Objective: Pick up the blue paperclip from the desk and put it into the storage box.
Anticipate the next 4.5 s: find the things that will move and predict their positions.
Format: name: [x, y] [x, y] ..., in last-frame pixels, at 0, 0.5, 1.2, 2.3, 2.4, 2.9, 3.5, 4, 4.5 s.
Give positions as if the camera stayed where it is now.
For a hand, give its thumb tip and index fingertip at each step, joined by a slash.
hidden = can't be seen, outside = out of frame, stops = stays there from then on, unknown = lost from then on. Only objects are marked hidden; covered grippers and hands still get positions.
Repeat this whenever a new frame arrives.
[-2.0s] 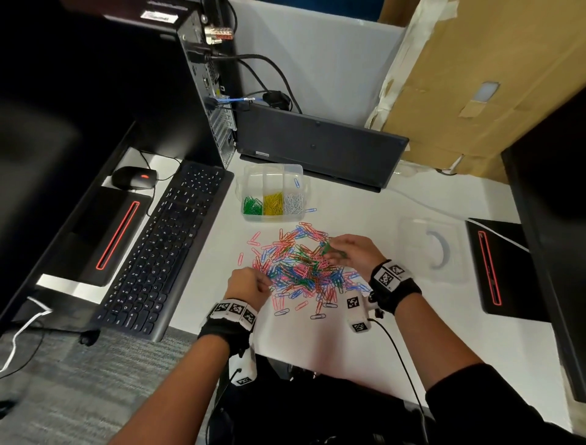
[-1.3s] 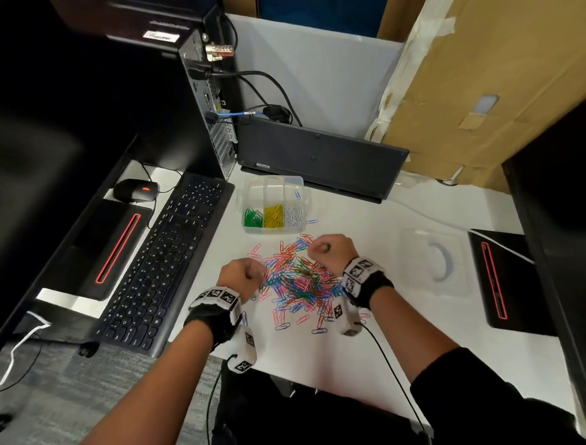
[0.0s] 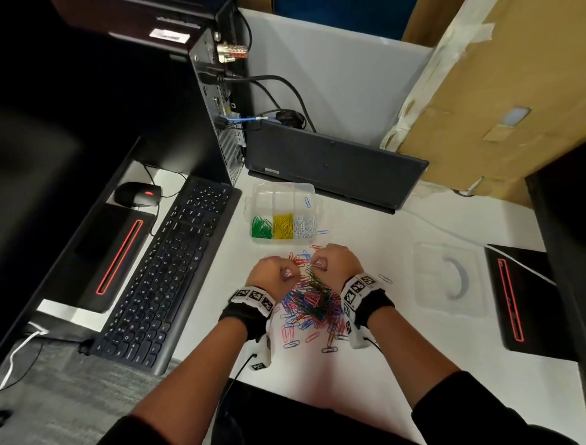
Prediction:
bunch of green paperclips: [320, 263] [332, 263] [336, 263] [289, 259] [288, 261] [315, 282] [316, 286] [300, 294] [324, 290]
bunch of white paperclips: [287, 273] [279, 272] [302, 271] hidden hidden [269, 291] [269, 283] [257, 281] [282, 297]
left hand: [299, 277]/[299, 277] [294, 271]/[291, 274] [302, 270]/[309, 269] [244, 265]/[260, 270] [242, 270]/[260, 273] [283, 298]/[280, 295] [263, 281]/[271, 292] [257, 276]/[272, 282] [294, 301]/[295, 298]
right hand: [312, 268]/[312, 267] [324, 267]/[322, 270] [323, 266]/[324, 270] [280, 263]/[282, 261] [280, 264]/[282, 264] [301, 272]/[302, 268] [302, 295]/[299, 293] [288, 300]/[295, 303] [309, 297]/[316, 292]

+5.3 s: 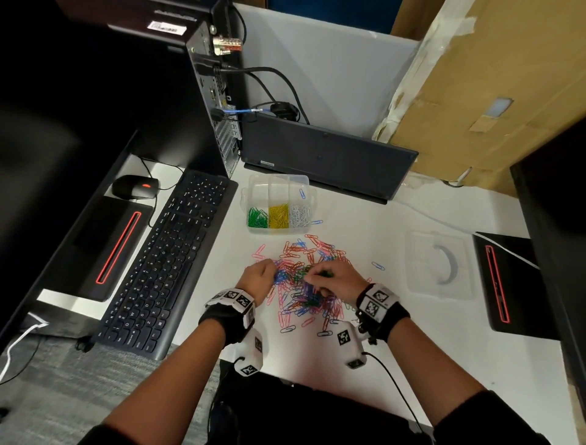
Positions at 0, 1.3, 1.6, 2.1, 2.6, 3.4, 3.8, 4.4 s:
bunch of green paperclips: [325, 273] [319, 297] [342, 280] [365, 284] [358, 289] [371, 281] [366, 277] [348, 265]
bunch of white paperclips: hidden [281, 277] [285, 270] [309, 260] [330, 263] [326, 259] [327, 258] [310, 253]
left hand: [275, 262]/[276, 279] [292, 277]/[288, 281] [286, 261]/[294, 266] [304, 262]/[321, 266] [337, 267]/[335, 261] [328, 261]/[331, 257] [338, 259]/[332, 262] [320, 247]/[316, 252]
right hand: [306, 278]/[305, 281] [307, 303]/[309, 302] [326, 281]/[325, 282] [357, 264]/[351, 277] [343, 298]/[349, 296] [351, 292]/[357, 289] [352, 282]/[354, 283] [336, 271]/[337, 272]

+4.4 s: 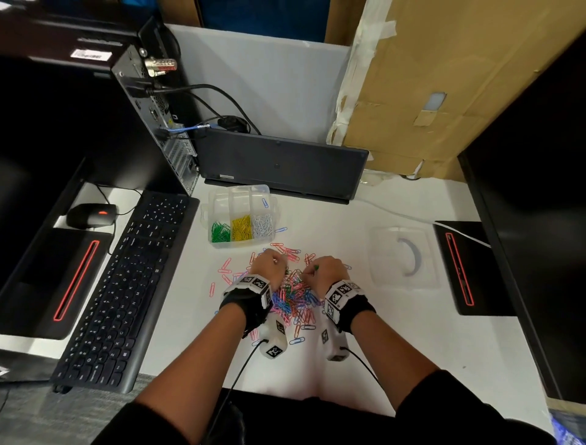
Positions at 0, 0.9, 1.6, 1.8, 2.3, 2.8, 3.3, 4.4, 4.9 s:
bunch of green paperclips: [314, 269] [328, 270] [348, 288] [358, 294] [362, 303] [344, 285] [342, 282] [249, 213] [246, 213]
bunch of white paperclips: [276, 261] [260, 269] [304, 292] [319, 302] [309, 298] [313, 304] [247, 250] hidden hidden
left hand: [284, 254]/[282, 260] [269, 273]/[263, 275] [313, 298]/[318, 297] [329, 314]/[327, 309] [319, 310]/[316, 299] [323, 313]/[321, 309] [261, 249]/[258, 253] [208, 232]/[226, 212] [208, 220]/[216, 203]
right hand: [303, 276]/[304, 277] [310, 275]/[309, 273] [335, 278]/[341, 285] [352, 286]/[359, 289] [356, 297]/[363, 298] [329, 292]/[332, 288] [331, 271]/[332, 274] [242, 213]/[234, 216] [238, 214]/[230, 217]

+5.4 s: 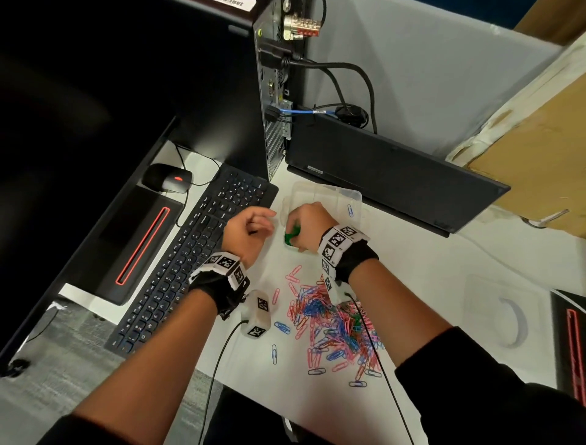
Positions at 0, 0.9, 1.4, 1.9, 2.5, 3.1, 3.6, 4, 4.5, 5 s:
small bunch of green paperclips: hidden hidden hidden hidden hidden hidden hidden [384, 312] [371, 319] [387, 319]
small bunch of white paperclips: hidden hidden hidden hidden hidden [317, 286] [306, 290] [336, 307] [332, 309] [327, 302]
left hand: [265, 232]/[273, 217] [318, 307]/[316, 302] [336, 304]/[338, 285] [319, 289]/[320, 288] [345, 301]/[341, 305] [327, 289]/[329, 289] [312, 298]/[323, 292] [353, 311]/[347, 312] [343, 312]/[341, 313] [338, 302]/[334, 294]
right hand: [295, 242]/[287, 237] [351, 297]/[353, 298] [345, 299]/[341, 293] [366, 311]/[370, 313] [353, 295]/[354, 294] [368, 294]/[372, 295] [373, 297]/[372, 287] [378, 313]/[369, 313] [358, 325]/[359, 322] [367, 322]/[369, 316]

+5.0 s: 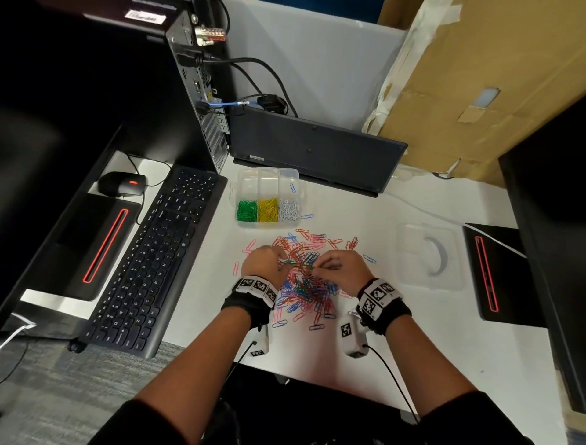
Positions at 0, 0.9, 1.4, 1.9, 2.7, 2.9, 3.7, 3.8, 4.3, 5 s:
small bunch of green paperclips: [330, 265] [329, 267] [340, 261] [319, 252] [348, 265] [346, 278] [329, 248] [329, 248] [343, 265] [335, 267]
small bunch of white paperclips: [280, 264] [271, 263] [276, 260] [283, 259] [291, 259] [293, 258] [288, 258] [287, 259] [295, 261] [273, 265]
left hand: [289, 262]/[286, 257] [288, 268]/[285, 265] [285, 261]/[284, 257] [292, 260]/[291, 262] [285, 261]/[297, 253] [285, 259]/[302, 258] [296, 259]/[298, 262] [296, 259]/[297, 261] [296, 264]/[299, 265] [282, 263]/[277, 267]
right hand: [314, 272]/[314, 267] [324, 261]/[319, 256] [334, 252]/[325, 248] [314, 257]/[313, 253] [333, 268]/[338, 264] [334, 276]/[329, 266] [319, 250]/[320, 250] [319, 250]/[321, 251] [335, 251]/[327, 247] [323, 267]/[324, 268]

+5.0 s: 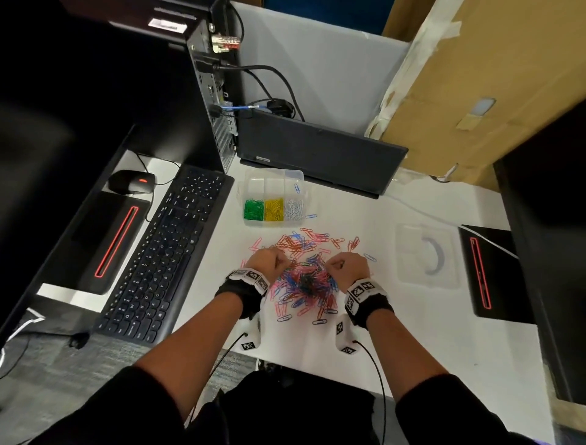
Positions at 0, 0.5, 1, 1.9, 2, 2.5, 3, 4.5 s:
small bunch of green paperclips: [338, 264] [314, 260] [342, 268] [336, 265] [339, 264] [336, 268] [323, 266] [329, 268]
small bunch of white paperclips: [278, 261] [273, 256] [270, 248] [268, 254] [268, 254] [273, 252] [278, 260] [290, 259]
left hand: [287, 260]/[281, 264] [285, 255]/[281, 258] [280, 250]/[280, 250] [281, 255]/[282, 256] [281, 255]/[282, 255] [284, 247]/[286, 260] [286, 259]/[295, 261] [300, 257]/[299, 261]
right hand: [326, 264]/[327, 265] [305, 263]/[306, 262] [336, 257]/[331, 250] [325, 265]/[328, 270] [324, 267]/[325, 269] [334, 250]/[327, 258] [306, 269]/[312, 268] [319, 272]/[322, 271]

